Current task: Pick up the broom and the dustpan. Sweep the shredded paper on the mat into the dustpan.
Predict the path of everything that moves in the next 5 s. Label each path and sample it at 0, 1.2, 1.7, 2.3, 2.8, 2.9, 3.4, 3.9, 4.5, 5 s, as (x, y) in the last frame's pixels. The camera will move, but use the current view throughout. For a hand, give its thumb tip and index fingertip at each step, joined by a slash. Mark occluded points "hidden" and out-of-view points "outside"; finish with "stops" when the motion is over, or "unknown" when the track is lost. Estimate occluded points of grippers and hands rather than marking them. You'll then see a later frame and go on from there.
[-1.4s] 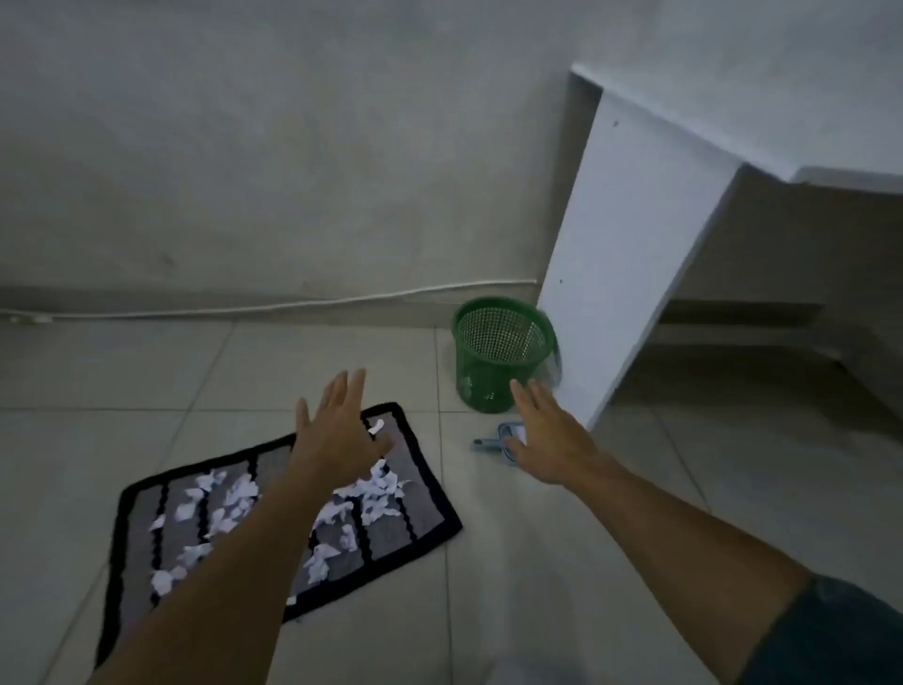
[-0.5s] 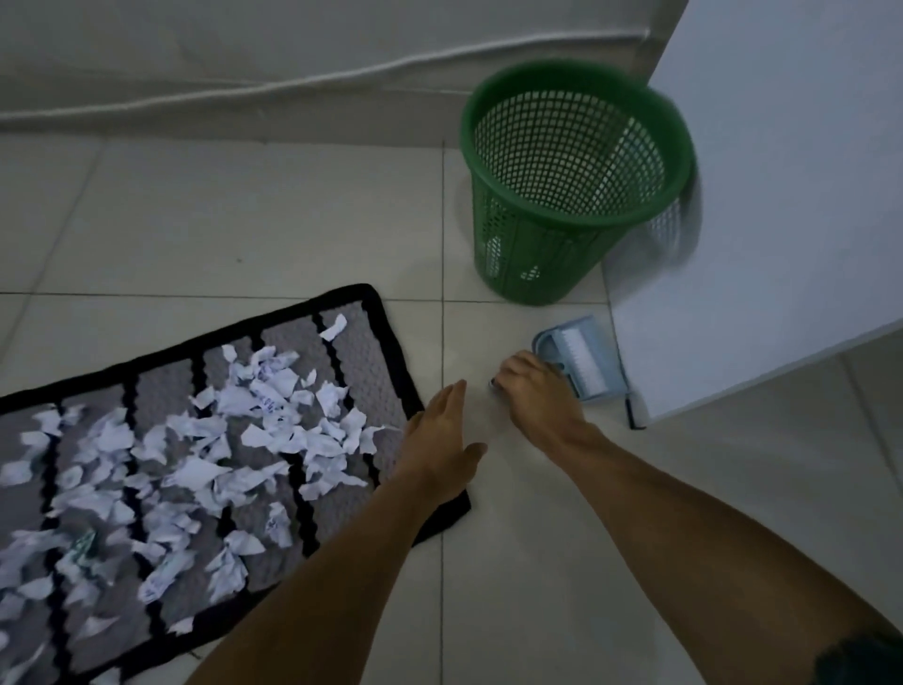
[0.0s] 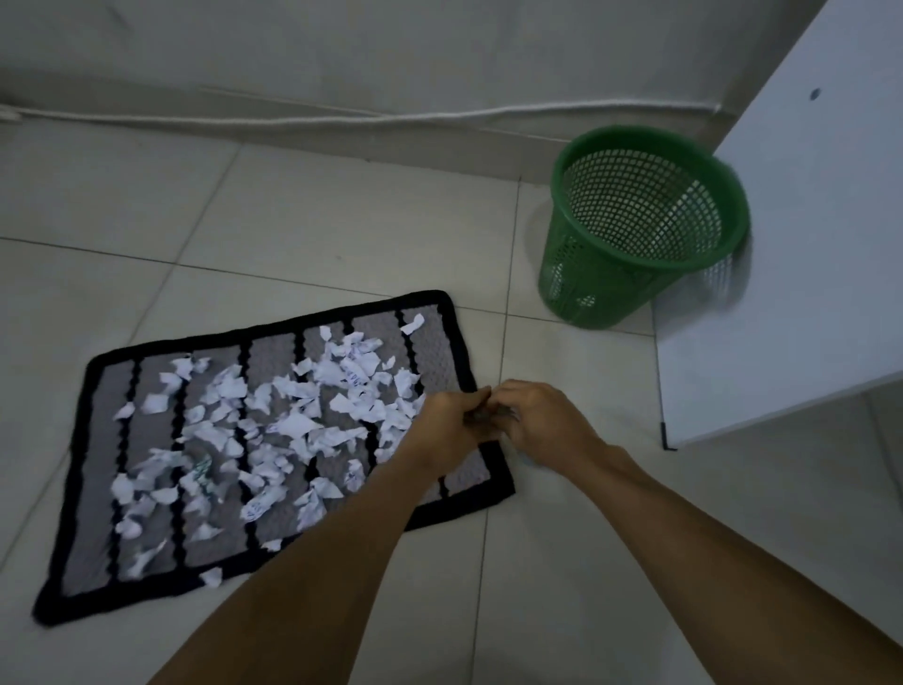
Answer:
small blue dustpan: hidden outside (10, 455) (24, 460) (36, 466) (47, 465) (66, 464) (81, 469) (86, 481) (103, 453)
small blue hand broom: hidden (82, 357) (52, 392) (32, 402) (104, 374) (149, 377) (141, 396) (152, 416) (140, 426) (202, 362)
shredded white paper: (268, 438) (268, 438) (251, 451) (240, 456) (249, 451) (262, 450) (255, 455) (251, 464) (235, 476) (274, 444)
left hand: (493, 424)/(493, 408) outside (10, 491)/(8, 469) (9, 497)/(29, 478) (23, 490)/(52, 468) (37, 486)/(64, 464) (58, 493)/(83, 463) (65, 496)/(91, 466) (72, 509)/(92, 479) (91, 481)/(109, 456)
right hand: (496, 414)/(488, 417) (102, 318)/(120, 325) (79, 369)/(93, 370) (56, 382)/(81, 384) (127, 361)/(139, 366) (165, 363)/(176, 366) (158, 382)/(170, 386) (173, 394)/(186, 399) (166, 412)/(171, 420) (221, 358)/(222, 362)

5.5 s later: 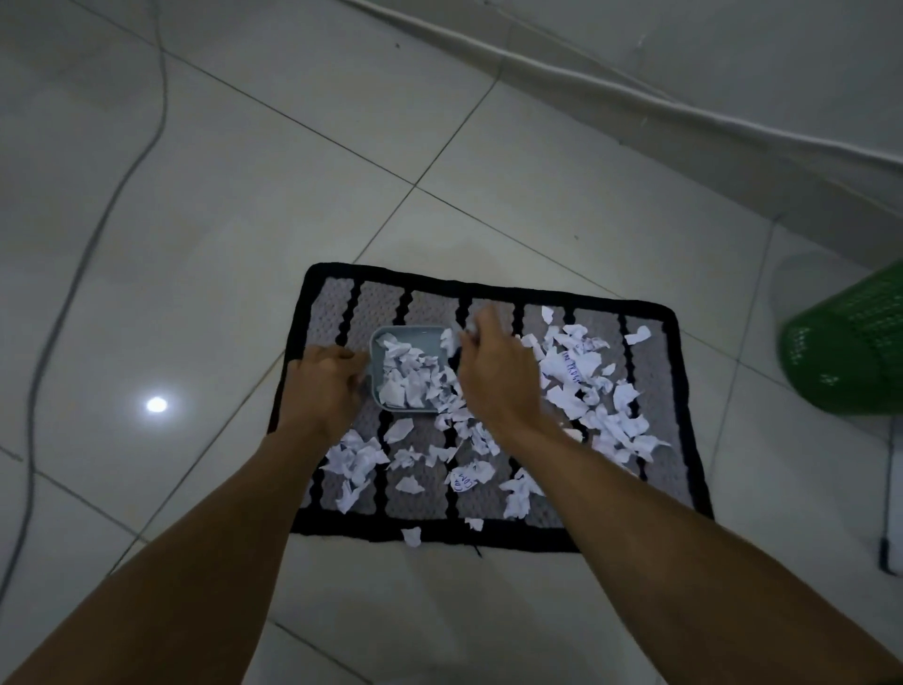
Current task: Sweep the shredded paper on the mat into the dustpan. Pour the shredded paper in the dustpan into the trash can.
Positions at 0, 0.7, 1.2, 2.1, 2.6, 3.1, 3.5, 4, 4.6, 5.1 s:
small blue dustpan: (409, 369) (395, 381) (402, 392) (414, 405) (415, 404) (533, 331) outside outside outside (301, 431)
small blue hand broom: (464, 336) (494, 345) (466, 364) (460, 381) (463, 387) (621, 320) outside outside outside (434, 414)
shredded white paper: (459, 403) (458, 424) (445, 418) (426, 419) (417, 411) (497, 337) (773, 265) (886, 324) (569, 402) (569, 402)
left hand: (350, 383)/(364, 363) (327, 379)/(348, 361) (333, 399)/(354, 376) (354, 409)/(368, 395) (355, 411)/(367, 393) (458, 326)/(477, 317) (835, 226)/(841, 229) outside (863, 184)/(900, 153) (197, 491)/(224, 460)
right hand: (468, 328)/(474, 332) (512, 331)/(521, 345) (486, 342)/(495, 357) (478, 366)/(484, 378) (479, 378)/(487, 392) (651, 304)/(668, 325) outside outside outside (468, 369)/(497, 389)

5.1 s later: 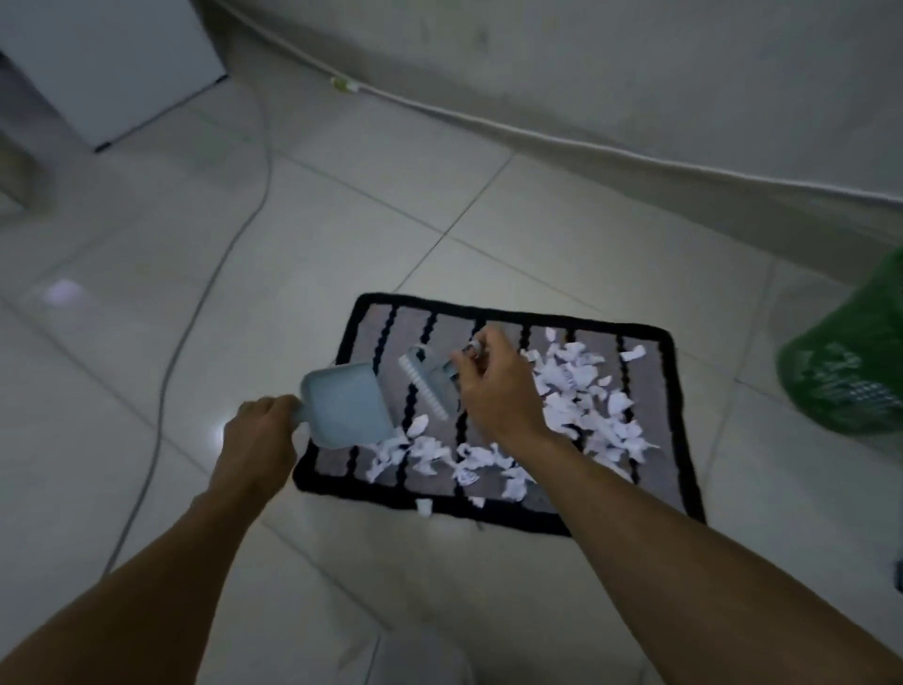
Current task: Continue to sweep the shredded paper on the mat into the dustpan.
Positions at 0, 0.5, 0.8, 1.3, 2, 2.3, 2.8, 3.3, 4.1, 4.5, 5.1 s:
small blue dustpan: (343, 405) (311, 457) (326, 441) (334, 438) (335, 459) (342, 467) (349, 470) (347, 446) (358, 445) (370, 453) (391, 464)
small blue hand broom: (430, 380) (375, 431) (416, 376) (370, 393) (380, 454) (396, 451) (443, 408) (388, 381) (409, 393) (405, 420) (485, 457)
shredded white paper: (571, 403) (571, 403) (571, 403) (384, 440) (385, 457) (395, 442) (402, 438) (394, 430) (385, 458) (382, 465) (406, 471)
left hand: (269, 439)/(288, 421) (247, 493)/(261, 471) (262, 473)/(277, 457) (278, 473)/(287, 456) (279, 472)/(293, 458) (283, 475)/(301, 461) (283, 491)/(300, 476) (295, 483)/(302, 474) (297, 463)/(309, 448) (309, 471)/(329, 444) (334, 472)/(352, 447)
right hand: (456, 350)/(476, 363) (395, 400)/(407, 408) (428, 367)/(435, 375) (386, 385)/(391, 396) (407, 419)/(424, 423) (416, 428)/(431, 428) (458, 395)/(469, 404) (406, 382)/(407, 384) (420, 382)/(430, 396) (406, 419)/(409, 427) (490, 456)/(493, 468)

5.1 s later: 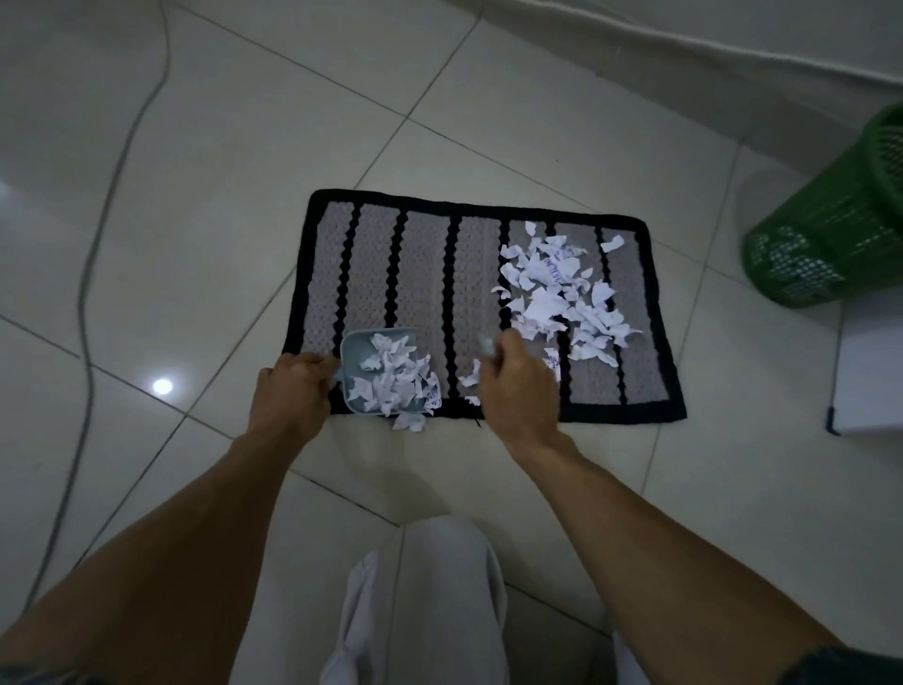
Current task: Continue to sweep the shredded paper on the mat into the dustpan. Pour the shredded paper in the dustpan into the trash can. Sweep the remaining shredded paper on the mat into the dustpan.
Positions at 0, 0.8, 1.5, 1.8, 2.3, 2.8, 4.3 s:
small blue dustpan: (380, 371) (411, 372) (667, 194) (898, 141) outside (854, 101) (369, 445)
small blue hand broom: (488, 347) (460, 352) (795, 173) outside outside outside (405, 441)
shredded white paper: (397, 377) (409, 373) (616, 214) (821, 163) (559, 299) stops
left hand: (318, 385)/(334, 358) (359, 381)/(371, 362) (608, 196)/(608, 189) (848, 118)/(844, 122) outside (765, 112)/(793, 88) (304, 497)/(316, 479)
right hand: (493, 346)/(498, 358) (461, 348)/(465, 348) (810, 159)/(827, 175) outside outside outside (431, 419)/(445, 432)

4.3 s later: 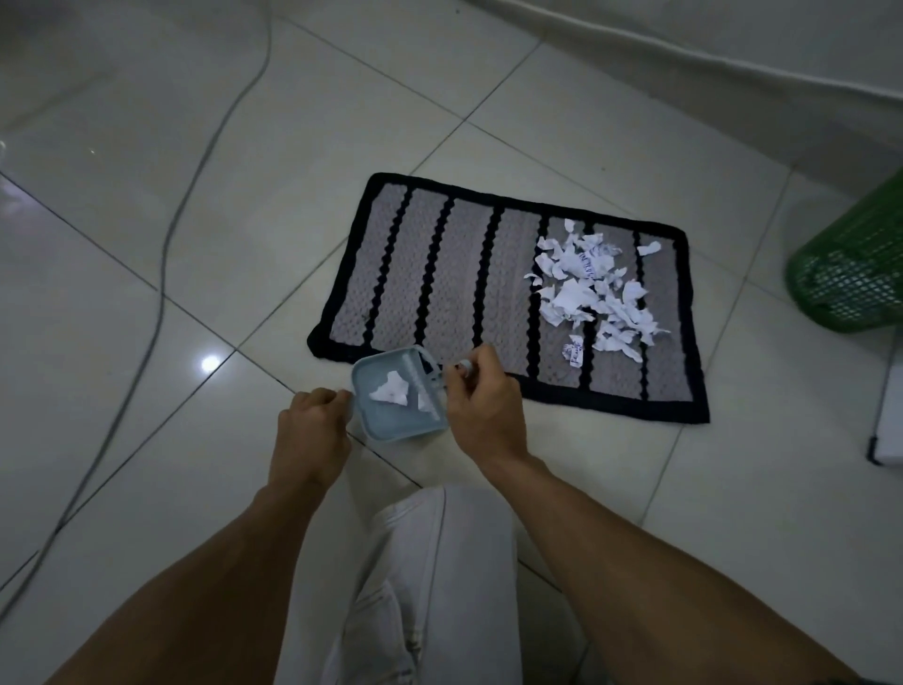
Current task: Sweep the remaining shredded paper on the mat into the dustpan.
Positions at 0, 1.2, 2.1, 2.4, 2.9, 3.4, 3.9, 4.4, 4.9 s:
small blue dustpan: (394, 395) (392, 399) (377, 402) (375, 402) (344, 420) (356, 422) (448, 347) (522, 342) (518, 333)
small blue hand broom: (427, 381) (436, 384) (436, 360) (408, 371) (407, 366) (390, 384) (595, 286) (631, 300) (602, 290)
shredded white paper: (593, 294) (593, 294) (593, 294) (593, 294) (593, 294) (593, 294) (593, 294) (580, 279) (566, 291)
left hand: (328, 430)/(341, 417) (351, 427)/(349, 418) (332, 430)/(332, 423) (332, 426)/(332, 422) (290, 464)/(294, 448) (301, 462)/(306, 442) (385, 377)/(399, 364) (466, 353)/(472, 351) (466, 345)/(470, 345)
right hand: (454, 366)/(466, 379) (440, 373)/(454, 386) (456, 362)/(464, 374) (422, 367)/(432, 378) (418, 368)/(424, 375) (401, 376)/(409, 385) (630, 274)/(638, 287) (634, 300)/(639, 306) (606, 291)/(610, 301)

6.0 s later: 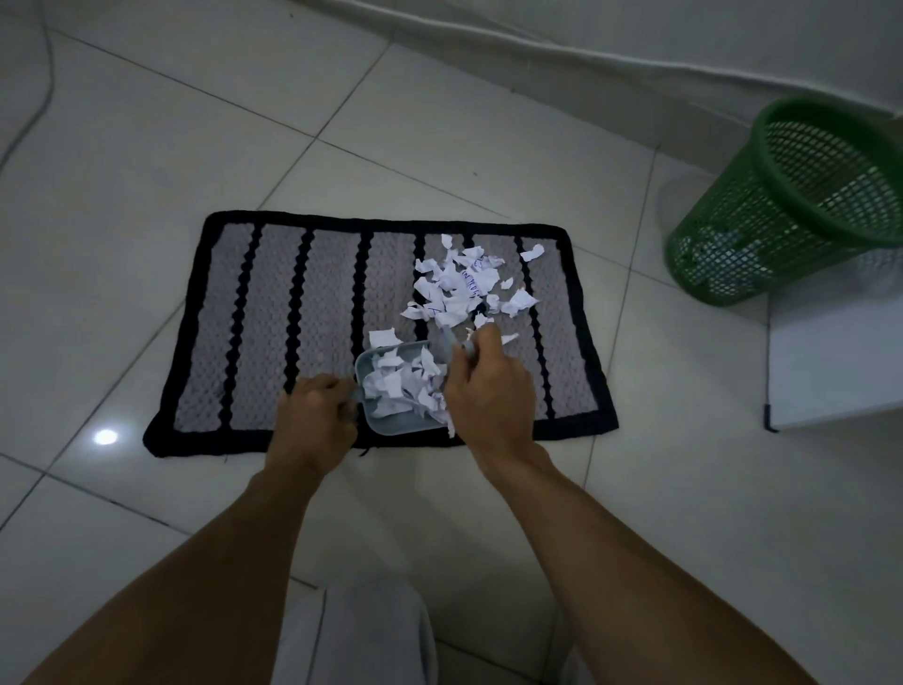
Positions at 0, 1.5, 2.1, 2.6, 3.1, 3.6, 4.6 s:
small blue dustpan: (399, 388) (397, 392) (366, 397) (376, 387) (391, 385) (405, 371) (399, 371)
small blue hand broom: (446, 346) (453, 368) (385, 330) (462, 359) (466, 291) (466, 315) (459, 352)
shredded white paper: (430, 346) (423, 352) (390, 378) (397, 374) (402, 367) (424, 348) (420, 345)
left hand: (341, 412)/(344, 403) (344, 424)/(349, 405) (324, 448)/(324, 432) (315, 414)/(324, 398) (341, 415)/(348, 397) (358, 400)/(363, 395) (342, 391)/(354, 382)
right hand: (462, 341)/(469, 354) (473, 356)/(468, 363) (417, 341)/(399, 337) (472, 353)/(470, 369) (481, 293)/(474, 306) (487, 307)/(483, 319) (470, 344)/(461, 365)

